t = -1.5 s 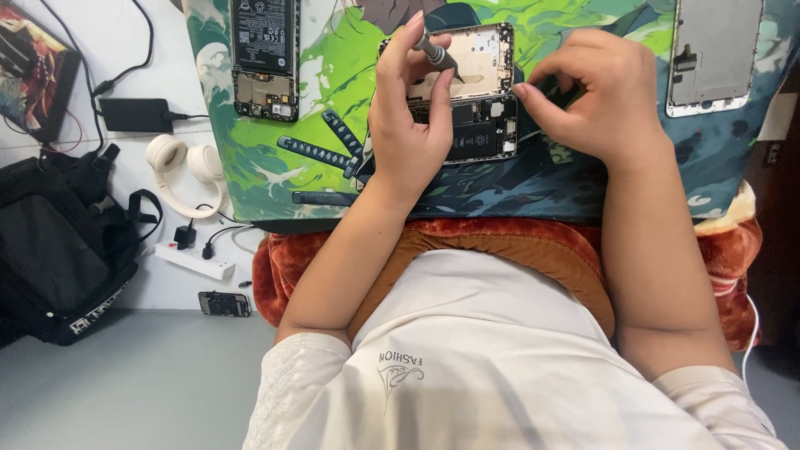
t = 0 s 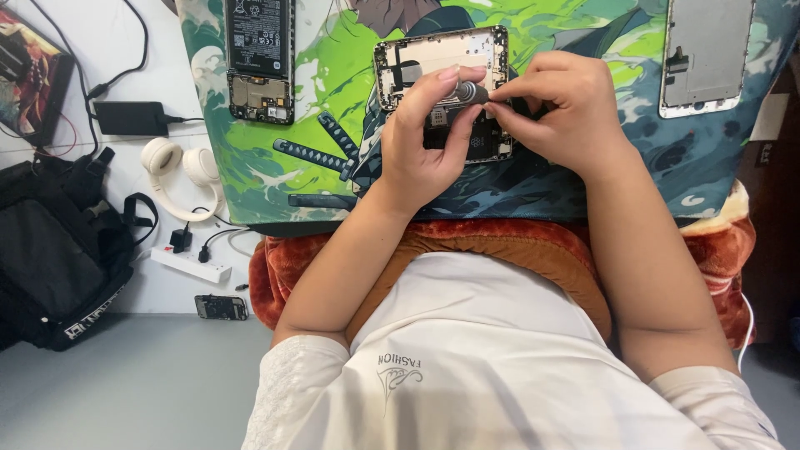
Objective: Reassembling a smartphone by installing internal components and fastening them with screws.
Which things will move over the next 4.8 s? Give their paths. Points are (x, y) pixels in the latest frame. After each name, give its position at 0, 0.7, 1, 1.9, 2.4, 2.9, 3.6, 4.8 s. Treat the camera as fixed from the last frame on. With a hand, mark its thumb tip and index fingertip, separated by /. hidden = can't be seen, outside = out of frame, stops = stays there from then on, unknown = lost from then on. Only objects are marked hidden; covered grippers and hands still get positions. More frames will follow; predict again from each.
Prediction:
silver-gray precision screwdriver: (472, 94) (496, 103) (499, 104) hidden hidden (453, 59) (475, 66) (480, 68)
left hand: (476, 109)/(456, 79) (502, 121)/(494, 87) (507, 122)/(500, 86) (536, 121)/(553, 134) (524, 120)/(544, 118) (468, 79)/(421, 26) (428, 67)/(421, 41) (432, 71)/(427, 52)
right hand: (486, 100)/(492, 98) (516, 89)/(527, 83) (509, 91)/(525, 84) (523, 87)/(533, 85) (531, 94)/(523, 80) (499, 102)/(498, 89) (532, 65)/(528, 82) (528, 67)/(531, 76)

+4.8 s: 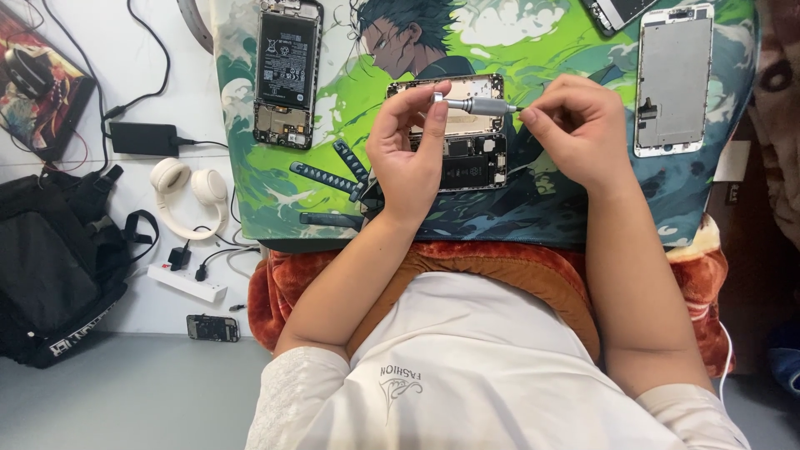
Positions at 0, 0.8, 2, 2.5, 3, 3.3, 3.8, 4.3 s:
silver-gray precision screwdriver: (481, 106) (498, 104) (476, 127) (463, 128) (481, 106) (486, 109) (491, 100) (494, 106)
left hand: (442, 106)/(438, 91) (459, 116)/(456, 100) (457, 119)/(449, 113) (434, 112)/(427, 106) (440, 109)/(429, 96) (444, 109)/(431, 94) (451, 112)/(435, 95) (458, 120)/(437, 98)
right hand: (522, 108)/(525, 115) (542, 92)/(540, 101) (509, 122)/(501, 130) (498, 146)/(498, 147) (525, 104)/(531, 109) (557, 85)/(530, 113) (550, 89)/(529, 111) (544, 93)/(532, 114)

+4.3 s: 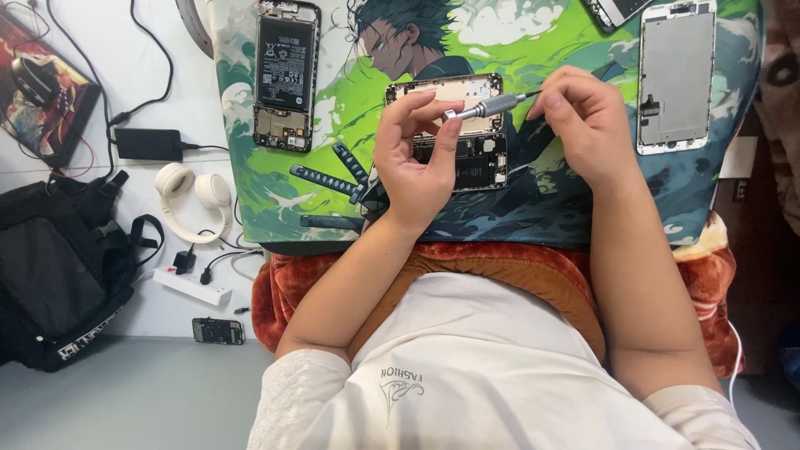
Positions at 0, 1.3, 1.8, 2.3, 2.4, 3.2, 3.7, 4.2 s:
silver-gray precision screwdriver: (492, 106) (492, 137) (487, 129) (489, 129) (484, 129) (474, 127) (473, 122) (471, 115)
left hand: (456, 121)/(434, 99) (455, 124)/(429, 100) (454, 121)/(428, 101) (460, 123)/(442, 109) (454, 122)/(436, 107) (453, 116)/(430, 105) (446, 118)/(428, 104) (424, 113)/(411, 102)
right hand: (543, 92)/(532, 113) (511, 123)/(551, 139) (517, 135)/(546, 142) (512, 130)/(544, 138) (508, 136)/(534, 138) (496, 136)/(516, 142) (499, 129)/(507, 126) (508, 114)/(505, 111)

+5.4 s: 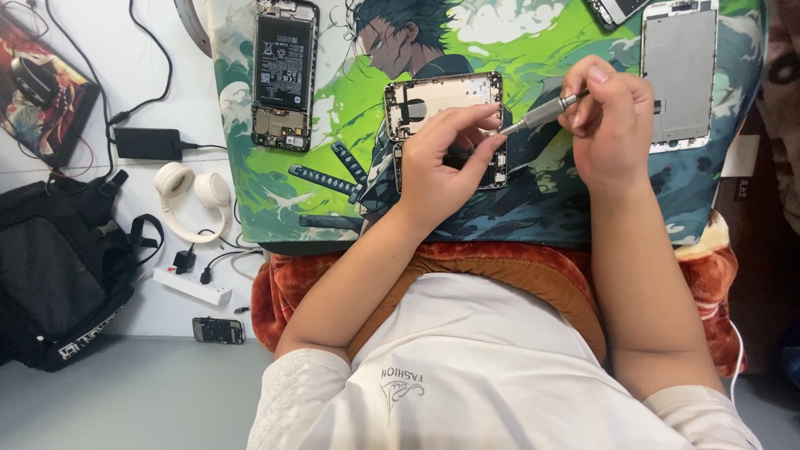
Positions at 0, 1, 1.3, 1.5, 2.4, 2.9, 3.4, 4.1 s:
silver-gray precision screwdriver: (540, 115) (544, 117) (538, 111) (537, 108) (519, 87) (525, 93) (540, 116) (500, 87)
left hand: (502, 138)/(500, 114) (511, 145)/(512, 123) (508, 144)/(510, 124) (507, 141)/(507, 123) (491, 124)/(488, 105) (494, 129)/(487, 117) (505, 141)/(502, 126) (468, 118)/(456, 109)
right hand: (587, 78)/(577, 124) (602, 84)/(593, 134) (616, 61)/(575, 113) (610, 64)/(568, 96) (592, 98)/(546, 51) (598, 107)/(552, 45) (614, 123)/(562, 28) (592, 140)/(539, 40)

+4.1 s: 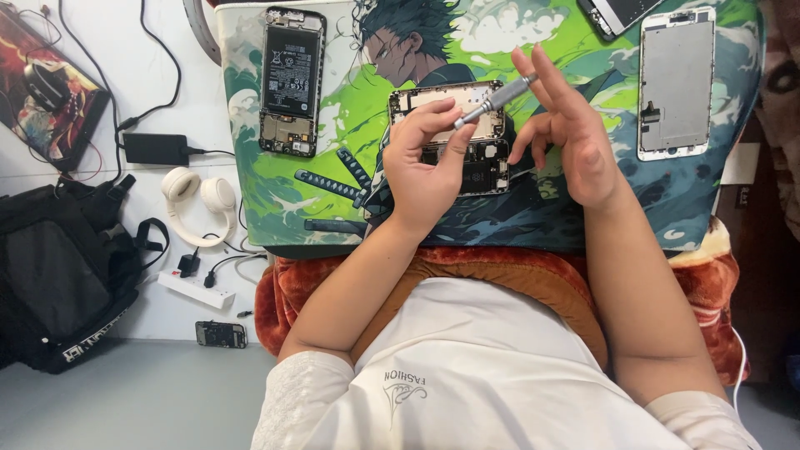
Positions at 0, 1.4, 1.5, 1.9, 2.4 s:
silver-gray precision screwdriver: (501, 98) (502, 87) (513, 103) (530, 123) (496, 91)
left hand: (471, 127)/(459, 118) (485, 130)/(476, 128) (494, 138)/(487, 130) (498, 146)/(495, 131) (474, 128)/(467, 122)
right hand: (591, 149)/(539, 53) (600, 153)/(536, 56) (601, 152)/(538, 55) (592, 156)/(539, 54) (586, 157)/(516, 72)

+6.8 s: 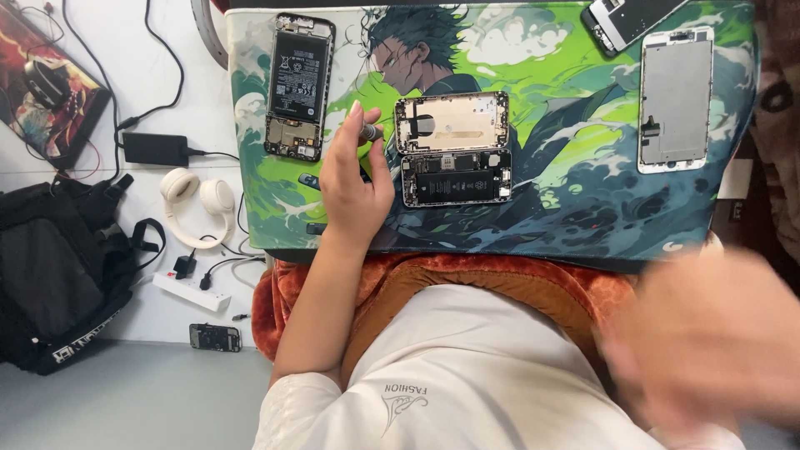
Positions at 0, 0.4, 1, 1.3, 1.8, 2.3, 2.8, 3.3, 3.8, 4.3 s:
silver-gray precision screwdriver: (370, 132) (436, 136) (444, 140) (449, 144) (451, 160) (445, 146) (459, 147) (471, 147) stops
left hand: (378, 138)/(359, 112) (446, 148)/(432, 116) (452, 150)/(442, 122) (451, 151)/(451, 127) (454, 179)/(482, 160) (451, 158)/(440, 132) (466, 157)/(453, 131) (474, 156)/(472, 132) (469, 183)/(507, 169) (470, 158)/(473, 143)
right hand: (660, 285)/(651, 295) (479, 191)/(489, 135) (475, 201)/(483, 144) (473, 201)/(482, 144) (474, 198)/(484, 145) (463, 176)/(478, 138) (528, 124)/(531, 129) (498, 149)/(508, 151) (500, 146)/(509, 151) (492, 153)/(501, 154)

